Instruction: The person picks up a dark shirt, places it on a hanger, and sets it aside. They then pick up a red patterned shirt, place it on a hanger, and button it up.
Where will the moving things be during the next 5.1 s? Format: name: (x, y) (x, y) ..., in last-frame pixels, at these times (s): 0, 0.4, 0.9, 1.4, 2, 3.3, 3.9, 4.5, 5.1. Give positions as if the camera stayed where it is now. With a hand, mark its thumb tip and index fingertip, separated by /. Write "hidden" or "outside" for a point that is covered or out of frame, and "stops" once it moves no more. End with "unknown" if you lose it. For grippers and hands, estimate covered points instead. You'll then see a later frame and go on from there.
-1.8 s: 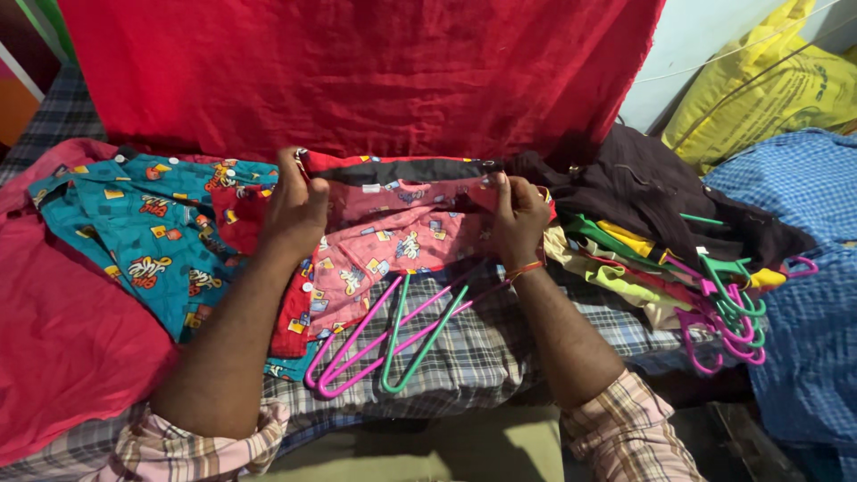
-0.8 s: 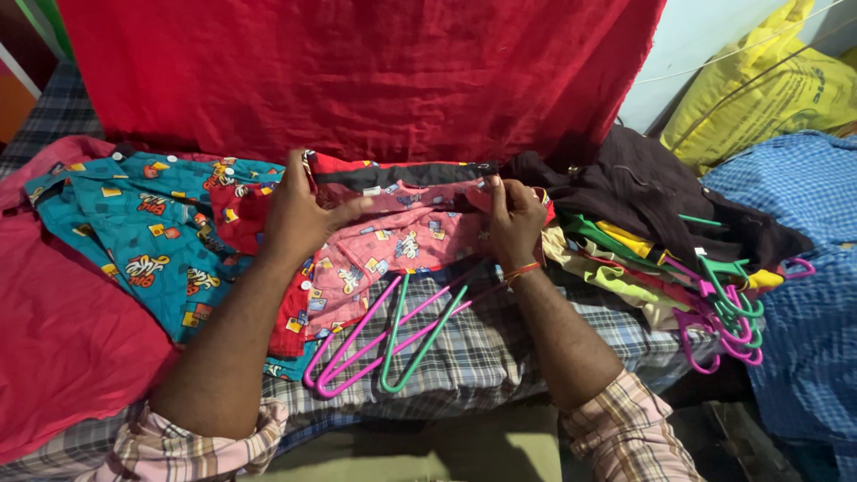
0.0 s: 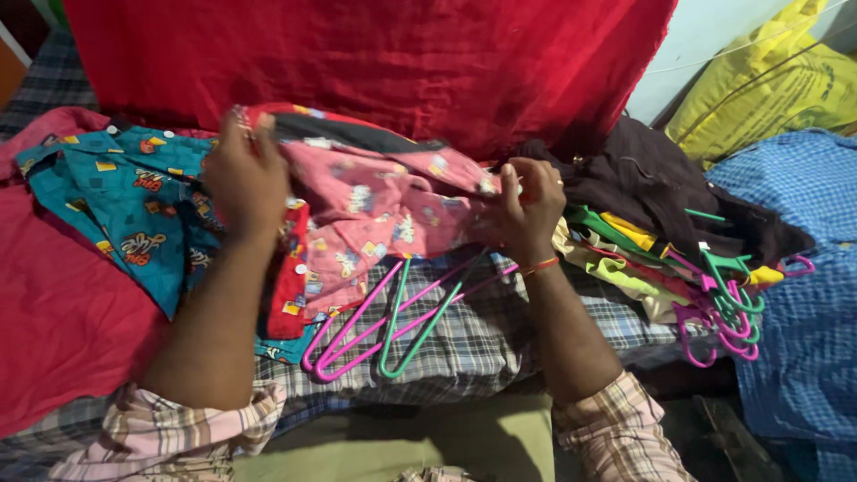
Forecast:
red patterned shirt: (362, 208) (301, 206) (324, 195) (326, 197) (314, 204) (325, 224) (327, 227) (338, 224) (328, 220)
green plastic hanger: (418, 297) (418, 297) (418, 297) (418, 297) (446, 279) (627, 261) hidden hidden hidden
left hand: (263, 123)/(246, 114) (149, 96)/(146, 105) (190, 103)/(170, 96) (304, 145)/(243, 76) (228, 127)/(208, 123) (192, 87)/(178, 96) (279, 121)/(272, 99) (303, 129)/(298, 103) (231, 113)/(218, 79)
right hand: (502, 167)/(510, 162) (445, 222)/(457, 191) (491, 173)/(497, 150) (498, 212)/(493, 203) (494, 232)/(499, 224) (603, 199)/(594, 208) (536, 173)/(538, 171) (508, 187)/(506, 186) (536, 176)/(537, 176)

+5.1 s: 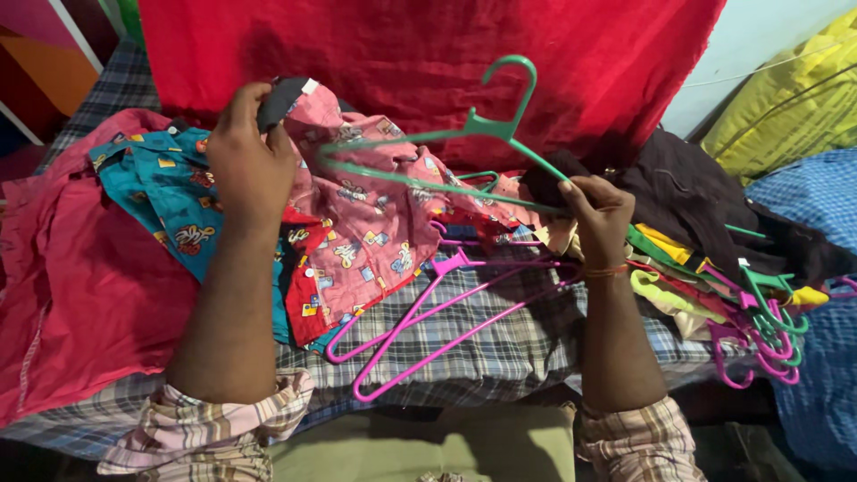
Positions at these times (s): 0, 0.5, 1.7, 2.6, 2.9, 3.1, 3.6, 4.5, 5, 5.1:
red patterned shirt: (359, 221) (364, 227) (369, 239) (359, 246) (365, 255) (371, 243) (395, 212) (409, 236) (418, 231) (418, 230)
green plastic hanger: (479, 154) (470, 157) (430, 167) (443, 244) (451, 268) (433, 229) (335, 78) (395, 158) (397, 146) (393, 144)
left hand: (276, 117)/(266, 86) (290, 126)/(297, 91) (386, 159)/(348, 98) (368, 203)/(360, 175) (398, 230)/(401, 214) (363, 188)/(361, 167) (263, 90)/(245, 82) (328, 145)/(318, 121) (316, 138)/(308, 118) (311, 130)/(294, 126)
right hand: (564, 185)/(565, 185) (558, 186)/(560, 185) (508, 201)/(500, 199) (514, 196)/(509, 168) (448, 211)/(466, 173) (459, 195)/(464, 198) (636, 192)/(618, 186) (539, 184)/(537, 170) (576, 177)/(579, 176) (568, 178)/(575, 178)

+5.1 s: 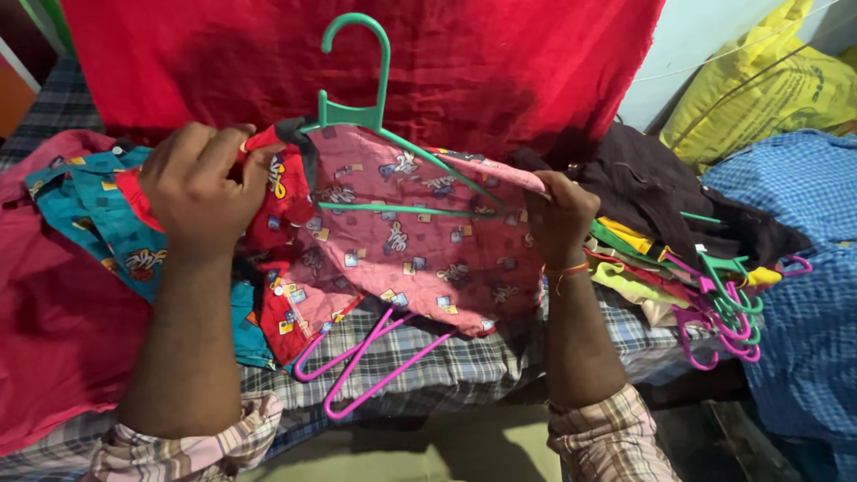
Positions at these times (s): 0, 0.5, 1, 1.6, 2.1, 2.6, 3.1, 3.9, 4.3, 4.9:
red patterned shirt: (382, 238) (383, 235) (387, 222) (389, 242) (387, 253) (387, 246) (390, 250) (390, 248) (394, 221) (422, 168)
green plastic hanger: (352, 154) (358, 147) (385, 139) (429, 175) (418, 208) (407, 197) (411, 199) (430, 180) (482, 156) (550, 84)
left hand: (264, 145)/(245, 142) (271, 157)/(249, 156) (319, 167)/(302, 157) (397, 244)/(365, 156) (400, 236)/(379, 202) (371, 215)/(370, 183) (364, 217)/(366, 188) (374, 200)/(369, 182) (377, 202)/(284, 100) (320, 139)/(301, 110)
right hand: (527, 179)/(533, 179) (525, 199)/(521, 193) (435, 233)/(438, 218) (490, 191)/(515, 154) (459, 229)/(459, 214) (514, 198)/(508, 194) (471, 216)/(476, 190) (497, 199)/(498, 180) (533, 183)/(532, 171) (597, 128)/(598, 120)

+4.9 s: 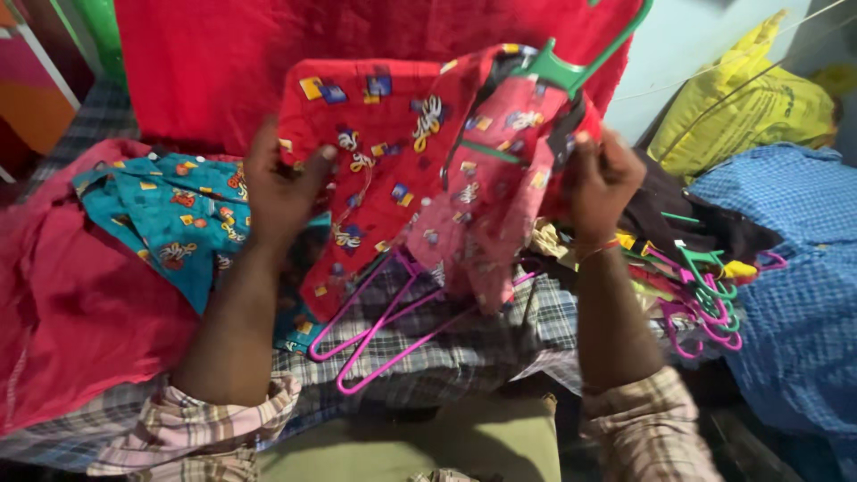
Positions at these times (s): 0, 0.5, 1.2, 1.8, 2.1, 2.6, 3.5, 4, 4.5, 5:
red patterned shirt: (422, 174) (491, 171) (368, 290) (372, 300) (376, 295) (381, 299) (381, 304) stops
green plastic hanger: (536, 96) (704, 42) (399, 184) (379, 207) stops
left hand: (330, 148)/(313, 123) (190, 153)/(151, 83) (188, 209)/(162, 221) (347, 245)/(305, 232) (343, 223)/(320, 230) (371, 231)/(380, 220) (365, 242)/(362, 237) (350, 241)/(353, 242) (369, 231)/(362, 231) (382, 235)/(381, 231)
right hand: (582, 136)/(583, 129) (738, 82)/(720, 88) (460, 181)/(463, 180) (436, 198)/(447, 205) (428, 230)/(444, 242) (405, 233)/(404, 231) (403, 239)/(399, 238) (406, 232)/(403, 233) stops

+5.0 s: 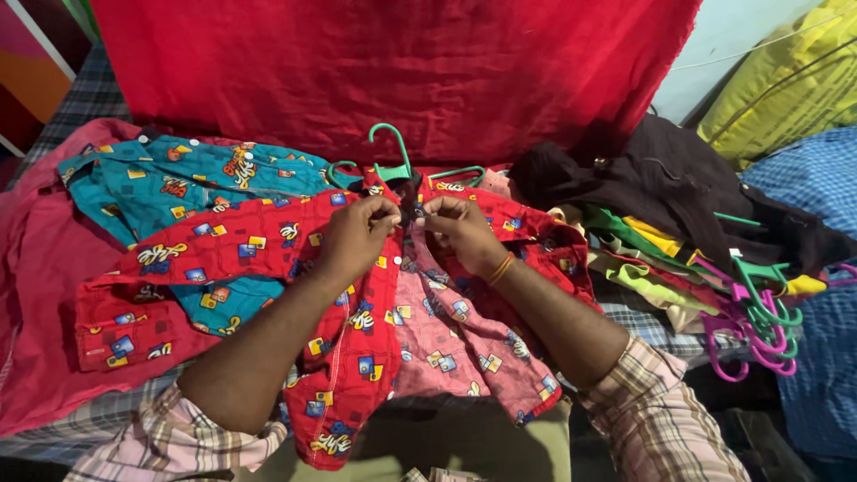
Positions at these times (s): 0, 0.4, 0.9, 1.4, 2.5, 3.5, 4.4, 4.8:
right hand: (422, 221)/(426, 217) (423, 217)/(423, 220) (429, 211)/(430, 211) (412, 221)/(408, 217) (410, 223)/(407, 223) stops

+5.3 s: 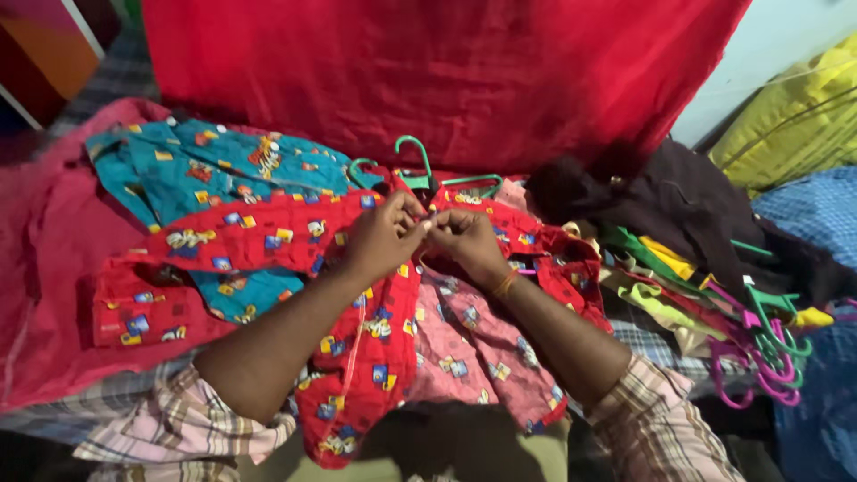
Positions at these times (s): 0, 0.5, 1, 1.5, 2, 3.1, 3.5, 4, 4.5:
left hand: (431, 223)/(418, 212) (422, 223)/(418, 210) (417, 221)/(417, 206) (423, 225)/(418, 207) (422, 229)/(417, 210) (418, 220)/(401, 210) (423, 226)/(403, 216) stops

